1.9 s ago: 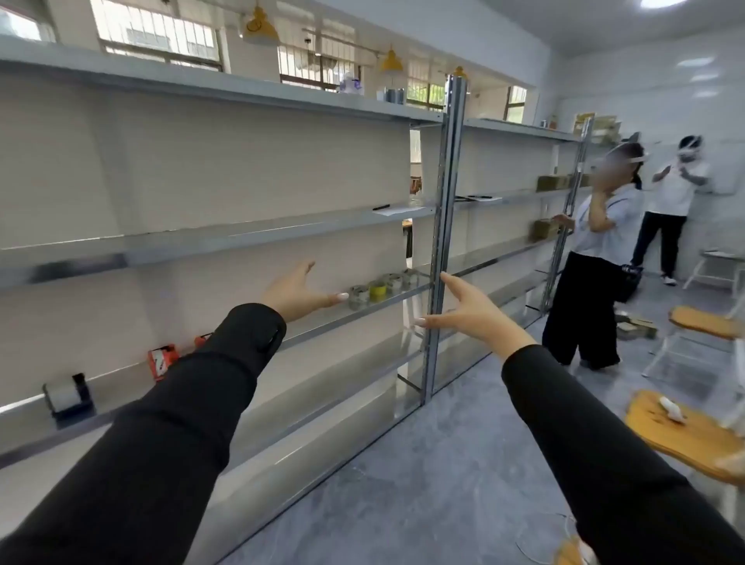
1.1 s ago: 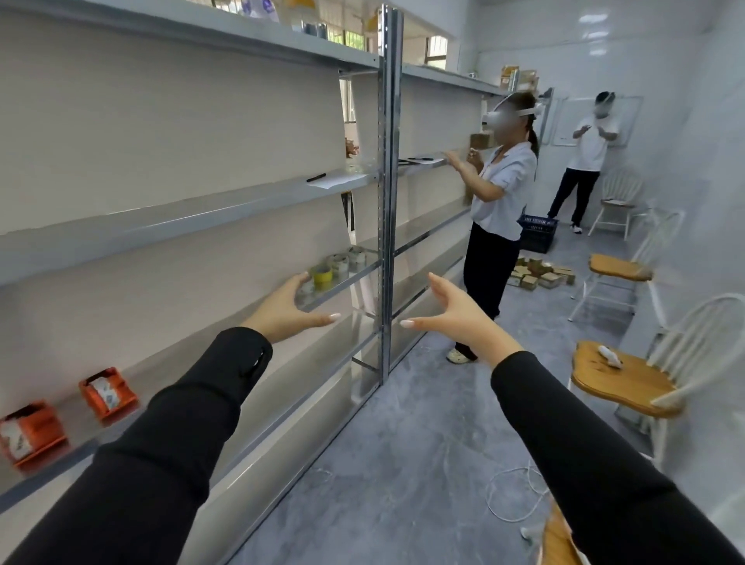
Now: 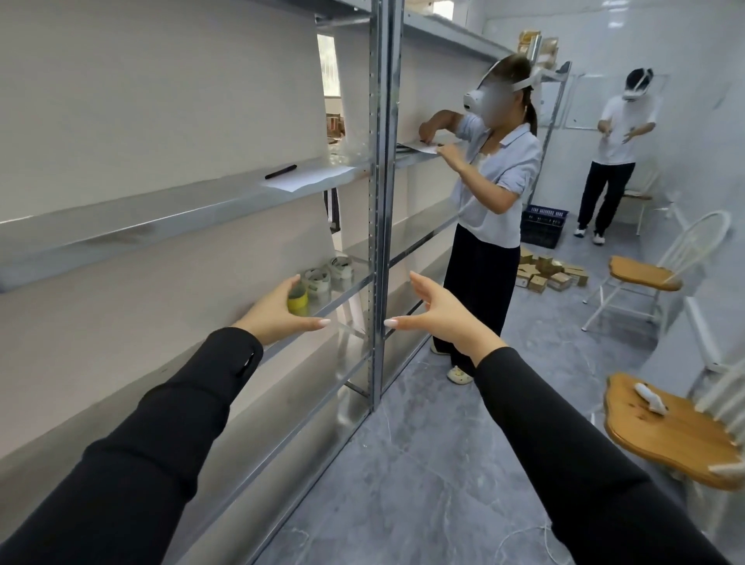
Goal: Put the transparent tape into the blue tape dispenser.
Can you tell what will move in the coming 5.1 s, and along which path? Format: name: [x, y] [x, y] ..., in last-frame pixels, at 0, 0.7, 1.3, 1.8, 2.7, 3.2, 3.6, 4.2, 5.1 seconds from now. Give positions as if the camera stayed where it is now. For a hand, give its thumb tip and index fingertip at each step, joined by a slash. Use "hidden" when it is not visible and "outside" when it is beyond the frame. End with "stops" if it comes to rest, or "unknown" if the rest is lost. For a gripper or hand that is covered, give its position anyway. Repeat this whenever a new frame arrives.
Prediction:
transparent tape roll: [262, 313] [262, 313] [262, 313] [262, 313] [265, 312] [245, 278] [208, 286] [90, 383] outside
left hand: [329, 321]/[300, 274] [345, 285]/[318, 260] [336, 277]/[307, 265] [314, 291]/[284, 284] [282, 312]/[256, 310] [265, 278]/[228, 282] [236, 293]/[187, 290] [137, 383]/[19, 409] outside
right hand: [387, 321]/[410, 272] [387, 275]/[395, 247] [368, 263]/[365, 244] [342, 275]/[334, 261] [276, 317]/[258, 307] [261, 290]/[240, 269] [229, 302]/[195, 278] [124, 407]/[52, 382] outside

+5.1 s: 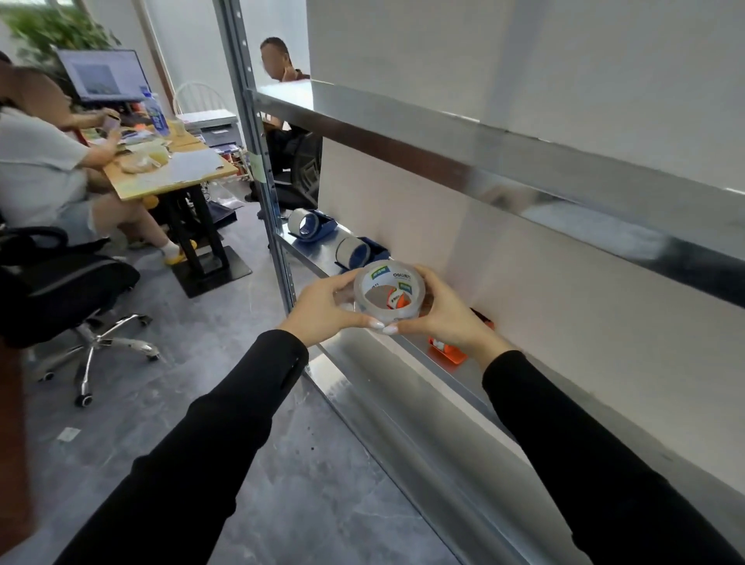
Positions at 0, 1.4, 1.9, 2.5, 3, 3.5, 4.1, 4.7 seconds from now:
transparent tape roll: [389, 292] [273, 188] [288, 191] [309, 210] [284, 180] stops
empty tape core: [303, 222] [303, 222] [303, 222] [303, 222] [299, 219] [296, 214] [290, 201] [320, 196]
left hand: [381, 329]/[380, 273] [286, 227]/[300, 202] [301, 228]/[315, 210] [318, 242]/[330, 219] [306, 198]/[313, 192] [305, 207]/[306, 221] [304, 203]/[305, 206] [304, 201]/[308, 211]
right hand: [382, 333]/[397, 270] [290, 234]/[317, 205] [298, 229]/[328, 218] [322, 250]/[358, 239] [302, 224]/[336, 207] [289, 229]/[316, 212] [292, 226]/[315, 211] [334, 219]/[358, 221]

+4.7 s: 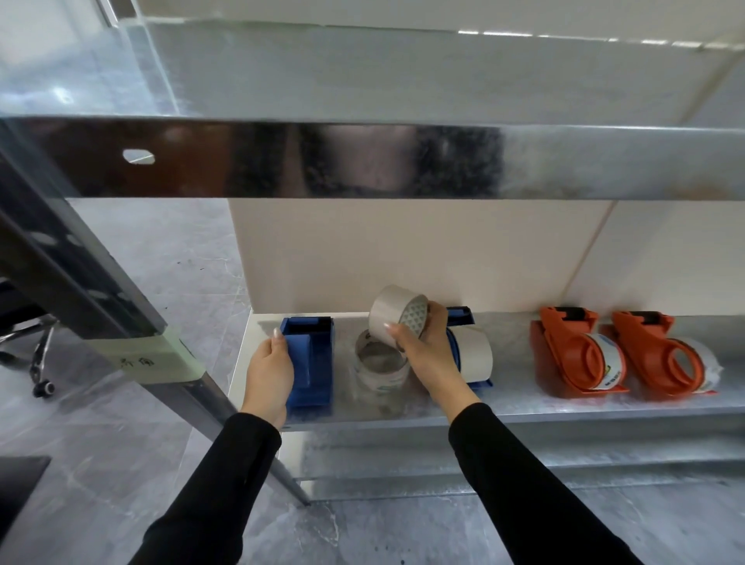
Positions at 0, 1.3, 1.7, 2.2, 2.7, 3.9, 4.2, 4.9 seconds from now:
transparent tape roll: [380, 361] [370, 357] [328, 356] [321, 364] [324, 368] [339, 383] [343, 394] [325, 345]
blue tape dispenser: [306, 365] [308, 363] [312, 362] [332, 364] [335, 367] [341, 358] [350, 367] [346, 324]
empty tape core: [398, 316] [432, 344] stops
left hand: [275, 331]/[296, 341] [282, 333]/[300, 337] [293, 332]/[313, 338] [303, 341]/[330, 338] [336, 334]/[342, 341] [347, 396]/[339, 374] [346, 413]/[345, 380] [321, 363]/[331, 325]
right hand: [385, 326]/[417, 300] [375, 382]/[354, 321] [334, 394]/[342, 321] [318, 371]/[321, 325] [337, 301]/[346, 318] [430, 278]/[421, 290] [440, 260]/[426, 277] [389, 322]/[382, 307]

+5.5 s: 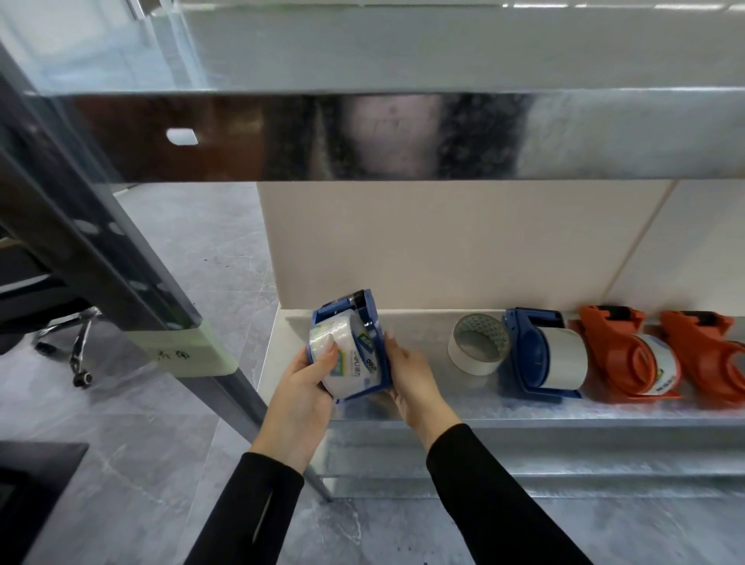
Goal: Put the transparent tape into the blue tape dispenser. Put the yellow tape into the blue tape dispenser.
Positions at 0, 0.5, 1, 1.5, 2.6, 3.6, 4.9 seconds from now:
transparent tape roll: [343, 353] [328, 361] [330, 365] [320, 365] [320, 365] hidden hidden
blue tape dispenser: [352, 345] [330, 360] [333, 365] [323, 354] [323, 354] hidden hidden
empty tape core: [478, 344] [478, 344] [478, 344] [496, 335] [594, 317] hidden hidden
left hand: [338, 343]/[349, 326] [331, 347]/[337, 342] [333, 349]/[331, 348] [408, 332]/[392, 285] [496, 349]/[483, 301] outside unknown
right hand: [387, 327]/[363, 343] [350, 350]/[336, 380] [361, 356]/[370, 391] [455, 341]/[490, 307] [488, 351]/[531, 301] outside unknown

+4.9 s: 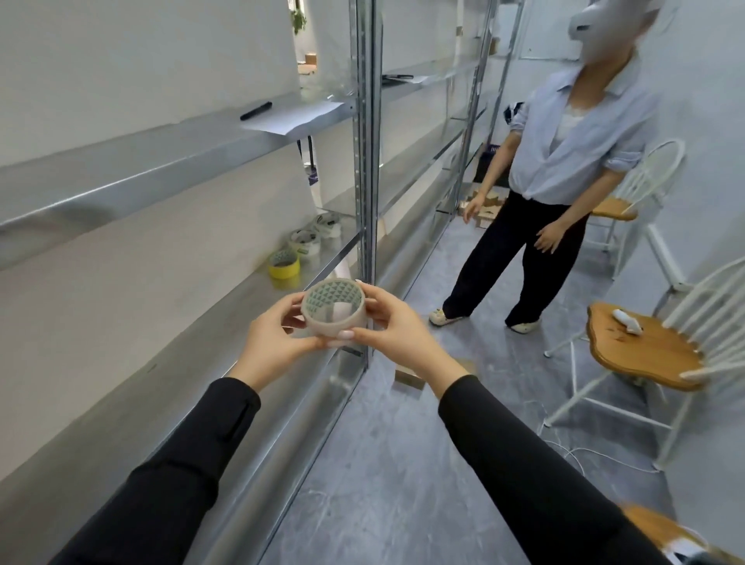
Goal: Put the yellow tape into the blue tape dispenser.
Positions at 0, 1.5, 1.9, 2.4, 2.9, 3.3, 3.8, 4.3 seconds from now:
yellow tape roll: [284, 266] [284, 266] [284, 266] [284, 266] [283, 272] [276, 262] [235, 257] [146, 385]
empty tape core: [334, 308] [289, 239] [270, 258] [260, 278] stops
left hand: [341, 342]/[323, 296] [305, 254]/[272, 240] [291, 259]/[259, 260] [277, 287]/[234, 283] [296, 269]/[264, 259] [291, 257]/[264, 249] [264, 255]/[226, 240] [202, 379]/[119, 383]
right hand: [342, 336]/[350, 285] [300, 253]/[290, 237] [279, 270]/[263, 261] [272, 282]/[253, 268] [298, 265]/[282, 246] [289, 259]/[276, 242] [264, 255]/[236, 233] [205, 369]/[137, 349]

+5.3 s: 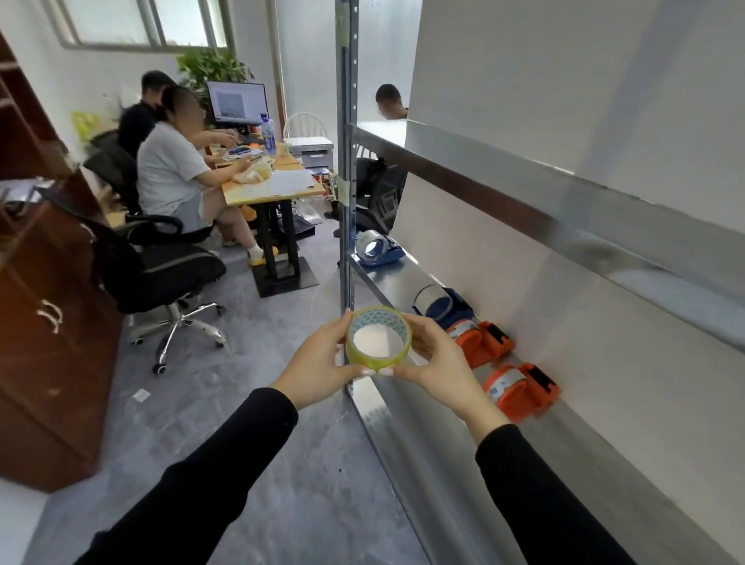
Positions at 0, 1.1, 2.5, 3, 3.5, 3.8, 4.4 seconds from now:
yellow tape roll: [378, 339] [366, 249] [395, 260] [390, 248] stops
blue tape dispenser: [445, 308] [445, 308] [445, 308] [445, 308] [426, 289] [420, 281] [419, 287]
empty tape core: [432, 302] [432, 302] [432, 302] [432, 302] [421, 280] [414, 271] [448, 309]
left hand: [375, 367]/[362, 309] [361, 269]/[369, 243] [390, 280]/[404, 263] [420, 274]/[425, 280] [421, 273]/[421, 285] [413, 263]/[414, 272] [413, 264]/[406, 277]
right hand: [380, 375]/[395, 320] [361, 272]/[382, 251] [388, 268]/[411, 267] [433, 280]/[453, 284] [421, 270]/[421, 272] [416, 266]/[413, 265] [438, 301]/[446, 304]

